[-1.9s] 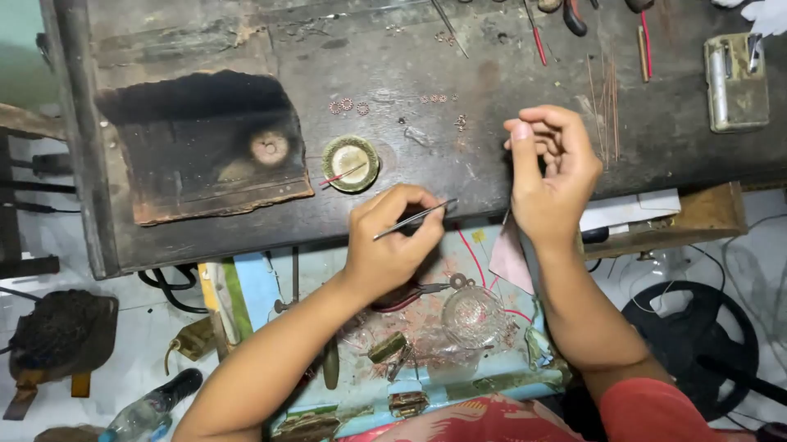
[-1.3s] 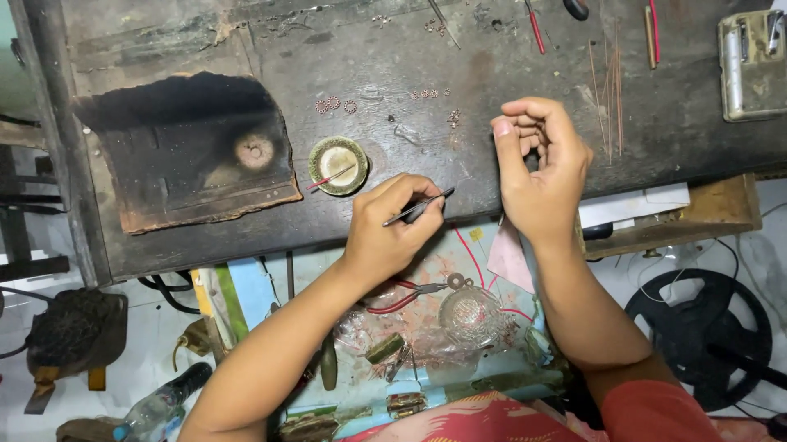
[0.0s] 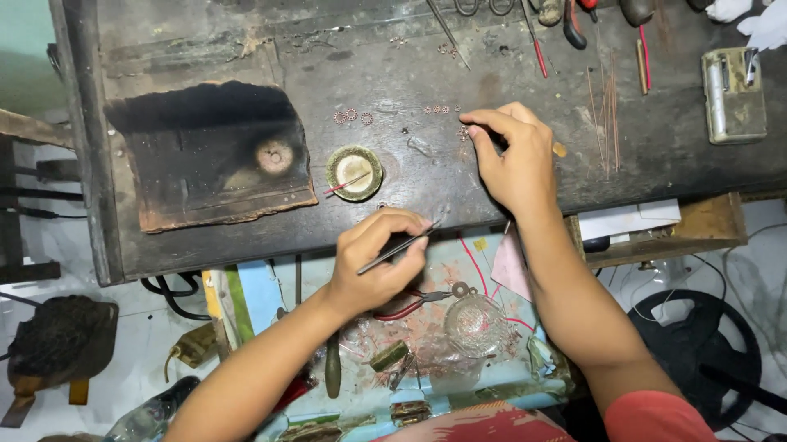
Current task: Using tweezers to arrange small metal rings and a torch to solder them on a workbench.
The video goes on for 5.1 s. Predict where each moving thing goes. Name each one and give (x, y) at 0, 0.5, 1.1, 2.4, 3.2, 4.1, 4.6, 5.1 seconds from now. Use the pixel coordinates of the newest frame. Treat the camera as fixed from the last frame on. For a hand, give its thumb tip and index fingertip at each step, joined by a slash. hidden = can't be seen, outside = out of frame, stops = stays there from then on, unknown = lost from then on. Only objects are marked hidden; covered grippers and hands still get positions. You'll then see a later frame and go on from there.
metal tweezers: (398, 249) (378, 241) (341, 298) (346, 310) (346, 316) (345, 317) (347, 314) (345, 277)
tiny copper ring: hidden hidden (428, 257) (422, 267) (423, 271) (422, 273) (422, 273) (410, 270)
left hand: (427, 236)/(421, 236) (407, 230)/(398, 229) (380, 287)/(367, 286) (382, 302)/(368, 300) (386, 306)/(372, 304) (384, 305)/(373, 303) (387, 303)/(375, 300) (367, 275)/(364, 273)
right hand: (477, 125)/(462, 119) (473, 123)/(473, 123) (436, 258)/(436, 253) (435, 272)/(435, 265) (440, 273)/(444, 253) (438, 272)/(436, 251) (435, 271)/(440, 249) (426, 285)/(438, 255)

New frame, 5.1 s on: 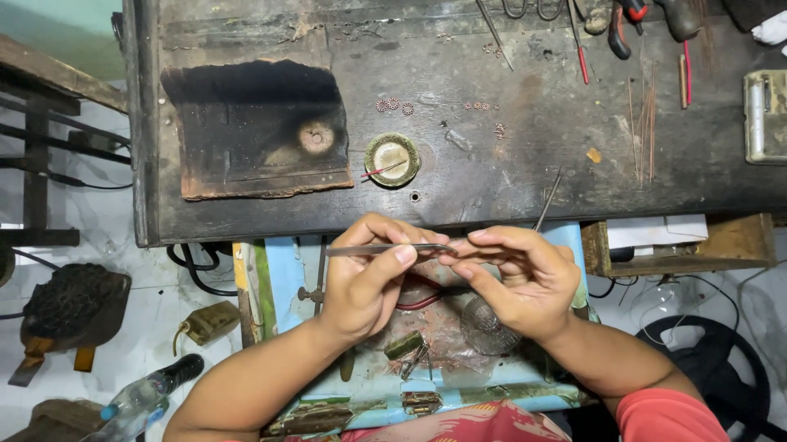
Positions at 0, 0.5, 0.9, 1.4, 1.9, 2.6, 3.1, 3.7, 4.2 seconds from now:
metal tweezers: (387, 249) (393, 252) (393, 255) (393, 259) (394, 261) (394, 249) (395, 251) (392, 248) (442, 231)
left hand: (410, 248)/(405, 247) (420, 258)/(413, 252) (423, 260)/(412, 252) (420, 263)/(409, 253) (425, 267)/(414, 257) (419, 248)/(413, 247) (423, 251)/(415, 248) (422, 247)/(414, 245) (476, 217)/(471, 219)
right hand: (461, 267)/(476, 238) (470, 265)/(484, 250) (469, 263)/(485, 251) (466, 255)/(473, 248) (463, 261)/(472, 256) (459, 261)/(475, 245) (462, 254)/(473, 250) (464, 250)/(473, 250) (625, 135)/(605, 140)

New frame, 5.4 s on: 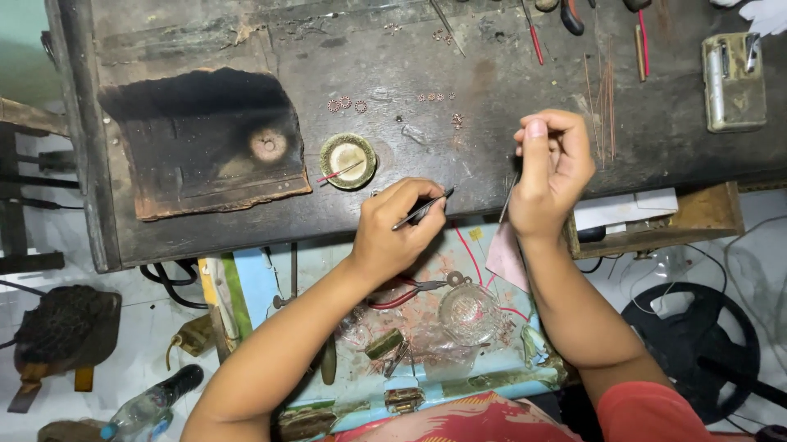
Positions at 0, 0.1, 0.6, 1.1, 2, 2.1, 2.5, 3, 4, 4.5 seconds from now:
metal tweezers: (422, 210) (423, 210) (422, 210) (402, 209) (384, 198) (385, 197) (384, 198) (337, 244) (344, 282) (339, 282)
tiny copper ring: hidden hidden hidden hidden hidden hidden hidden (430, 221) (428, 246) (423, 243)
left hand: (443, 199)/(440, 200) (444, 199)/(441, 200) (444, 201)/(441, 202) (428, 202)/(422, 200) (410, 191)/(405, 188) (409, 192)/(405, 188) (407, 194)/(403, 188) (367, 236)/(356, 230) (387, 273)/(376, 269) (380, 271)/(368, 268)
right hand: (540, 119)/(527, 123) (535, 116)/(524, 119) (483, 126)/(479, 115) (468, 118)/(464, 114) (484, 136)/(484, 136) (474, 135)/(476, 136) (469, 132)/(467, 134) (442, 219)/(443, 216) (446, 239)/(451, 217) (440, 242)/(442, 236)

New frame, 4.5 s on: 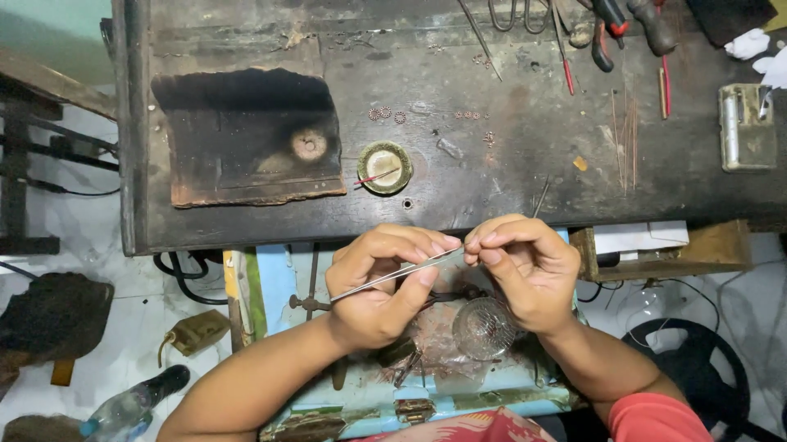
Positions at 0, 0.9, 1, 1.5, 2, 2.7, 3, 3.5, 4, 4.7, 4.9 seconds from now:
metal tweezers: (396, 275) (397, 280) (397, 281) (395, 275) (398, 266) (398, 252) (399, 247) (447, 212) (455, 212) stops
left hand: (437, 267)/(424, 265) (439, 273)/(429, 269) (441, 274)/(430, 270) (442, 267)/(429, 264) (439, 261)/(427, 261) (433, 251)/(424, 249) (432, 246)/(423, 244) (469, 210)/(468, 208) (474, 208)/(472, 206) stops
right hand: (483, 248)/(485, 243) (485, 252)/(496, 236) (484, 252)/(495, 236) (479, 248)/(492, 229) (482, 247)/(498, 227) (476, 256)/(499, 236) (474, 252)/(499, 225) (578, 152)/(579, 142) (573, 156)/(573, 144) stops

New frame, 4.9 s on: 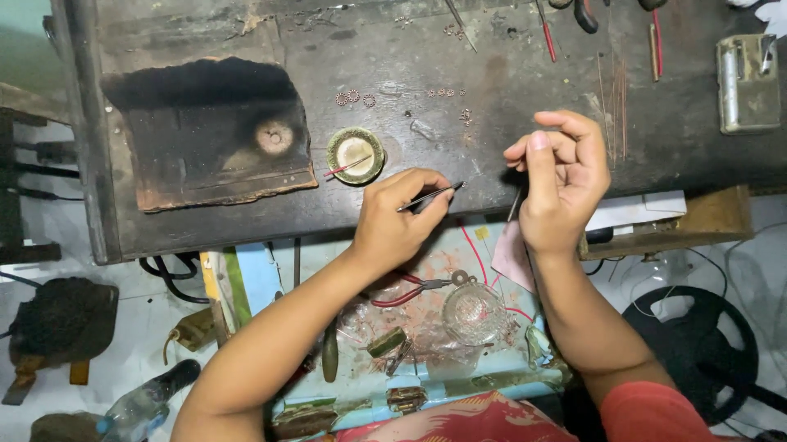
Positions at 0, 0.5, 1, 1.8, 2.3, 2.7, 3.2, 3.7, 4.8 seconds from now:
metal tweezers: (429, 196) (404, 199) (390, 197) (349, 226) (358, 248) (358, 250) (358, 246) (355, 239) (351, 251)
left hand: (448, 190)/(446, 189) (427, 190)/(423, 189) (413, 192)/(410, 190) (379, 218)/(368, 215) (387, 245)/(378, 240) (391, 244)/(382, 239) (392, 241)/(384, 239) (385, 237)/(377, 232) (385, 248)/(376, 243)
right hand: (540, 132)/(541, 119) (493, 130)/(497, 120) (481, 112)/(473, 102) (451, 216)/(455, 207) (453, 235)/(451, 227) (451, 241)/(463, 221) (447, 243)/(459, 223) stops

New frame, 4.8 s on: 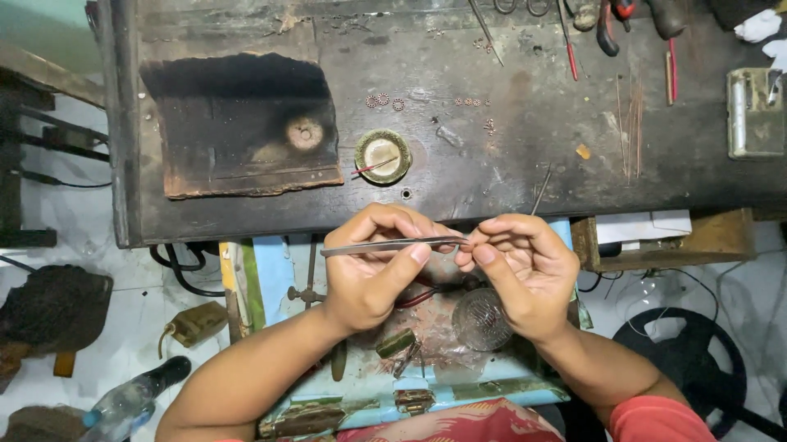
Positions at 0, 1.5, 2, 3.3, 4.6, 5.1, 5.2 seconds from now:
metal tweezers: (392, 244) (394, 226) (394, 232) (469, 214) (461, 201) (449, 205) (435, 214)
left hand: (427, 243)/(416, 238) (418, 228)/(415, 227) (425, 230)/(418, 226) (488, 199)/(486, 202) (478, 192)/(477, 196) (468, 196)/(465, 195) (459, 204)/(455, 205)
right hand: (479, 249)/(487, 227) (467, 254)/(481, 227) (472, 249)/(484, 231) (611, 150)/(602, 143) (586, 149)/(578, 144) (519, 150)/(522, 142) (509, 151)/(510, 141)

